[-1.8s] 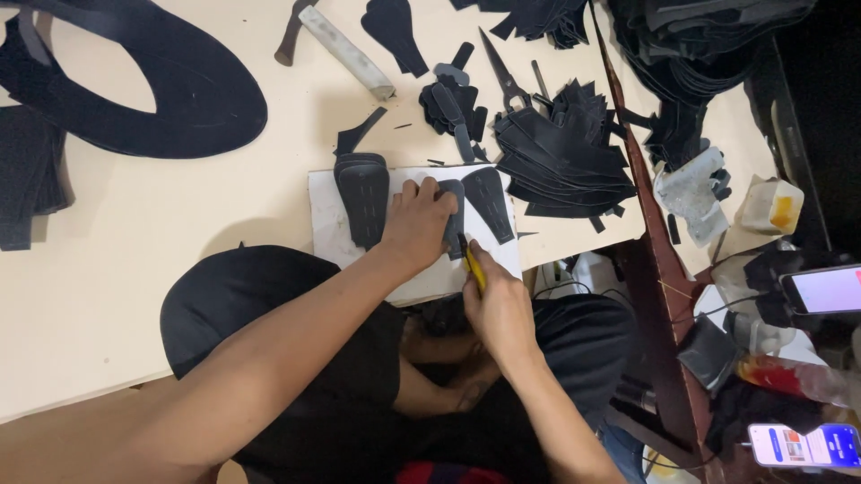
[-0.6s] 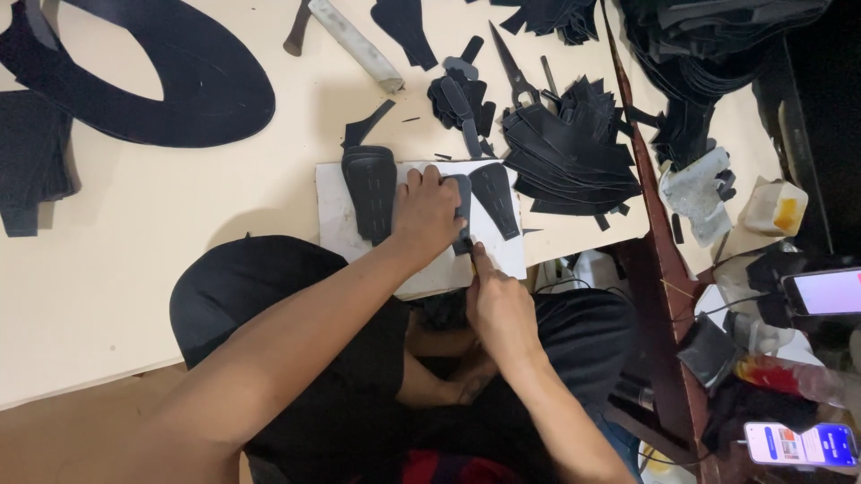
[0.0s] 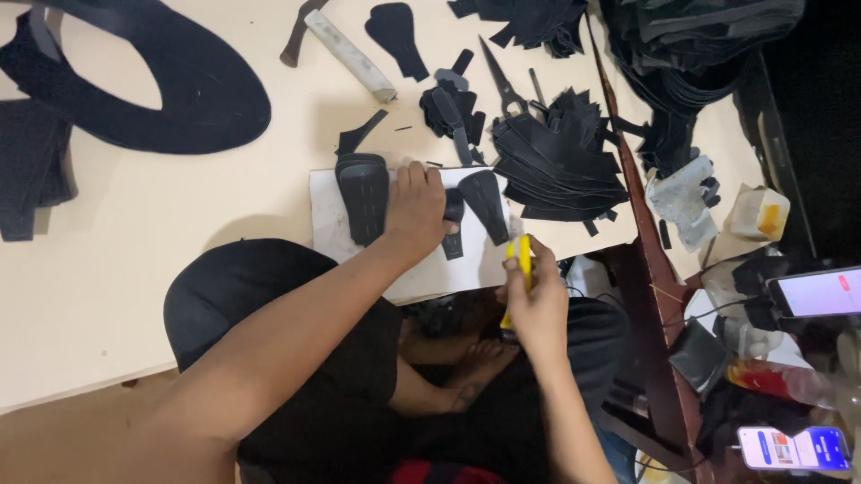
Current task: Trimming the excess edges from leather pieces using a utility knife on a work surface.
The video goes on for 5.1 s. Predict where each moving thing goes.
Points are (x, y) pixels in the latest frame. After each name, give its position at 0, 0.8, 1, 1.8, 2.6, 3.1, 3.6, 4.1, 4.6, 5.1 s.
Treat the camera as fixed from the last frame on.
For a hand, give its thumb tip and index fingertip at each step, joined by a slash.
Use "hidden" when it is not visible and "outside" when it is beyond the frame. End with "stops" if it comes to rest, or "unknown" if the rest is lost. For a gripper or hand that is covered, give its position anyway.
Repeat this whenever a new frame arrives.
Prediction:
yellow utility knife: (519, 273) (538, 230) (534, 235) (542, 221) (524, 213) (523, 219) (529, 206) (534, 238) (507, 219) (536, 255)
black tapered leather piece: (452, 211) (511, 184) (506, 185) (513, 178) (491, 182) (491, 203) (493, 192) (441, 100) (407, 57) (407, 57)
black tapered leather piece: (484, 203) hidden hidden hidden hidden hidden hidden (485, 197) (480, 197) (480, 237)
left hand: (453, 227)/(433, 180) (499, 215)/(495, 208) (492, 217)/(489, 225) (496, 207)/(487, 225) (497, 196)/(483, 194) (489, 185)/(480, 190) (490, 192)/(491, 180) (436, 108)/(418, 98) (472, 202)/(464, 175) (491, 221)/(484, 211)
right hand: (510, 262)/(520, 241) (508, 222)/(519, 212) (510, 226)/(515, 220) (505, 216)/(517, 205) (498, 192)/(505, 193) (503, 204)/(504, 205) (509, 185)/(510, 195) (519, 215)/(511, 220) (487, 233)/(509, 221) (504, 235)/(513, 241)

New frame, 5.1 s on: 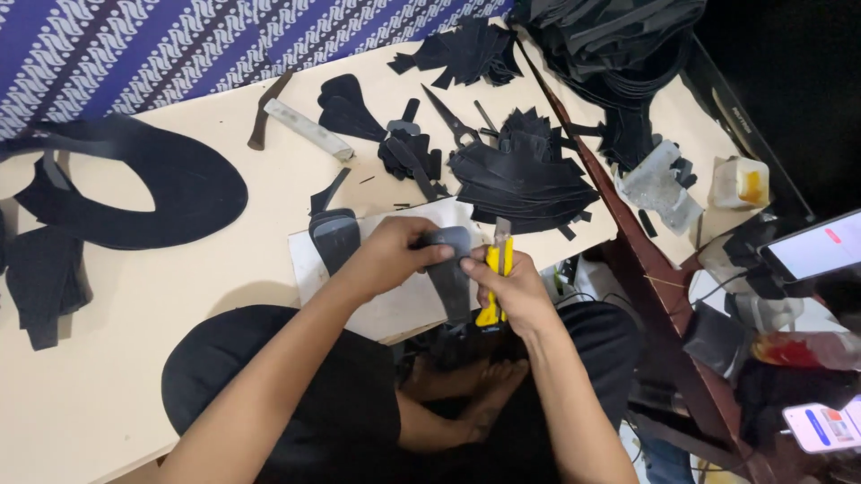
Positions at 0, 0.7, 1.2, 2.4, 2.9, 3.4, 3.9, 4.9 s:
yellow utility knife: (498, 273) (483, 267) (484, 265) (453, 289) (452, 288) (452, 291) (452, 297) (459, 290)
left hand: (448, 250)/(444, 242) (453, 259)/(461, 248) (435, 253)/(421, 242) (431, 274)/(433, 237) (432, 272)/(433, 236) (438, 248)/(434, 232) (437, 248)/(435, 232) (434, 272)/(434, 232)
right hand: (463, 261)/(474, 264) (459, 250)/(462, 255) (484, 286)/(486, 249) (450, 302)/(449, 276) (449, 300)/(448, 275) (452, 303)/(450, 275) (454, 311)/(453, 281) (456, 298)/(456, 268)

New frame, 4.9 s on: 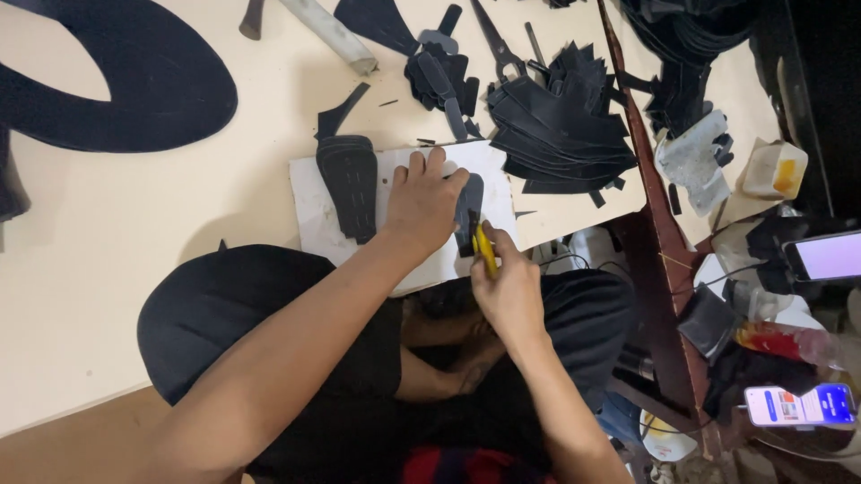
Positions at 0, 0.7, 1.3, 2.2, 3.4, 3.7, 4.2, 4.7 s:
yellow utility knife: (486, 251) (483, 252) (478, 254) (507, 261) (476, 247) (476, 245) (471, 242) (470, 253)
black tapered leather piece: (467, 206) (466, 208) (467, 209) (463, 191) stops
left hand: (453, 224)/(459, 178) (460, 199)/(455, 183) (470, 203)/(461, 172) (469, 184)/(460, 151) (446, 204)/(460, 172) (449, 203)/(460, 174) (458, 196)/(457, 176) (458, 197)/(457, 176)
right hand: (483, 260)/(485, 226) (480, 258)/(482, 227) (479, 269)/(482, 233) (497, 272)/(504, 231) (472, 257)/(472, 226) (472, 258)/(472, 224) (473, 256)/(473, 224) (473, 271)/(472, 236)

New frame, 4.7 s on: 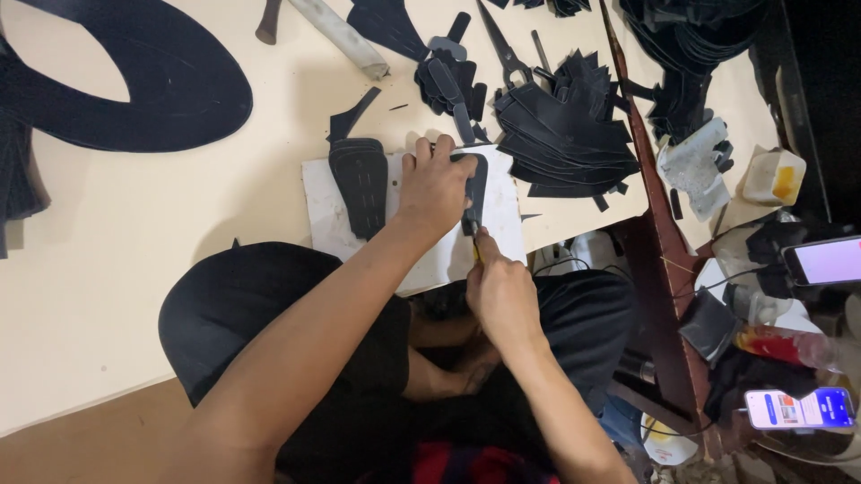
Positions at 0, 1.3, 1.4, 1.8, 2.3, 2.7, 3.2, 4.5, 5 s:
yellow utility knife: (478, 253) (490, 246) (489, 246) (489, 239) (485, 248) (486, 254) (539, 244) (561, 219) (504, 211)
black tapered leather piece: (471, 188) (470, 188) (471, 188) (472, 188) (472, 187) (473, 187) (485, 170) (500, 163) (467, 158)
left hand: (465, 199)/(465, 178) (460, 216)/(470, 173) (463, 218)/(470, 178) (472, 199)/(466, 175) (472, 198)/(466, 176) (472, 199)/(465, 168) (499, 187)/(478, 140) (524, 213)/(518, 216) (467, 177)/(450, 163)
right hand: (481, 270)/(480, 237) (487, 257)/(487, 225) (487, 256)/(487, 224) (488, 249)/(487, 220) (489, 262)/(488, 230) (489, 267)/(488, 235) (519, 215)/(522, 219) (523, 211)/(531, 191) (479, 186)/(487, 193)

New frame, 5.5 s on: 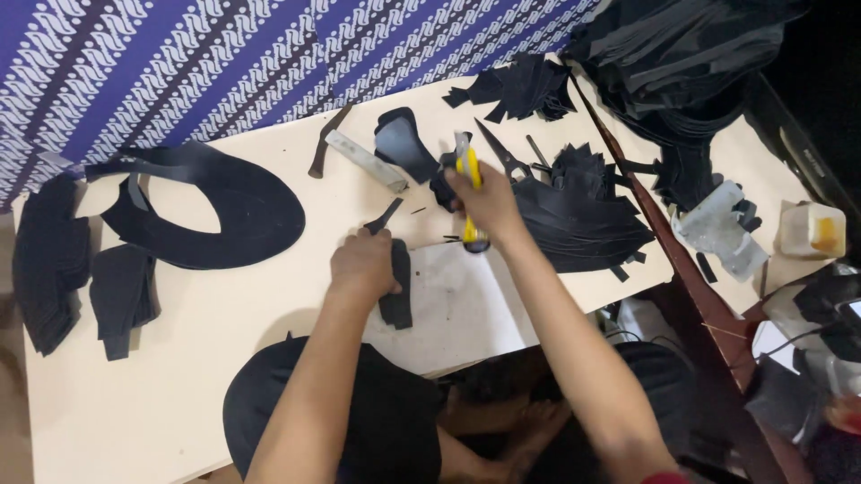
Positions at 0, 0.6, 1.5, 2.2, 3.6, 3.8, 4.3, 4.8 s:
yellow utility knife: (471, 191) (554, 347) (503, 327) (496, 324) (495, 327) (494, 327) stops
black tapered leather piece: (391, 277) (480, 298) stops
left hand: (394, 285)/(383, 241) (467, 269)/(468, 262) (467, 293)/(485, 271) (469, 295)/(484, 271) (479, 277)/(482, 272) stops
right hand: (446, 173)/(455, 175) (548, 322)/(547, 293) (499, 329)/(493, 299) (488, 327)/(483, 302) (490, 329)/(486, 304) (491, 333)/(487, 307) stops

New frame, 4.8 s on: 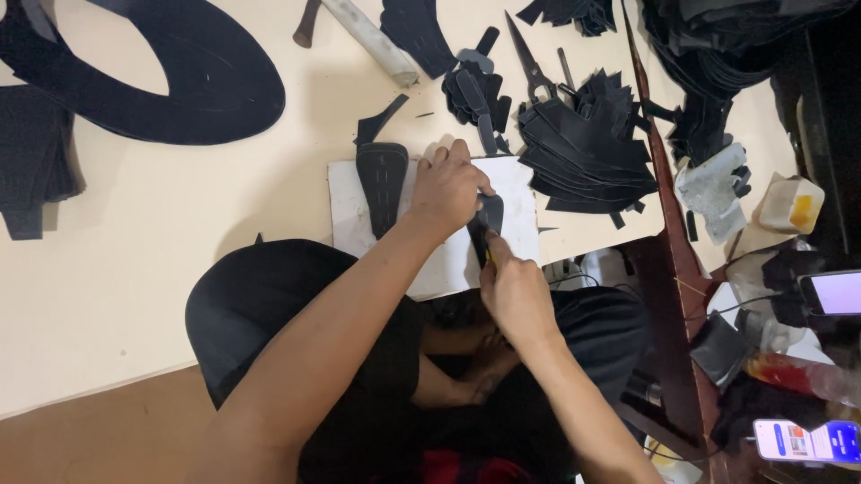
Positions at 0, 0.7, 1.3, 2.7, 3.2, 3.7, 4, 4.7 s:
yellow utility knife: (491, 261) (504, 261) (503, 259) (502, 258) (499, 263) (520, 270) (555, 240) (584, 227)
black tapered leather piece: (484, 225) (482, 227) (482, 227) (485, 228) (485, 228) (488, 228) (511, 241) (532, 215)
left hand: (481, 200)/(486, 197) (480, 201)/(486, 195) (477, 198)/(486, 195) (486, 199)/(483, 195) (487, 198)/(482, 193) (481, 199)/(473, 192) (529, 200)/(523, 196) (539, 214)/(535, 210)
right hand: (493, 267)/(488, 237) (498, 253)/(499, 223) (496, 253)/(496, 223) (499, 258)/(497, 230) (500, 264)/(497, 237) (514, 260)/(524, 230) (527, 223)/(537, 215) (549, 214)/(566, 200)

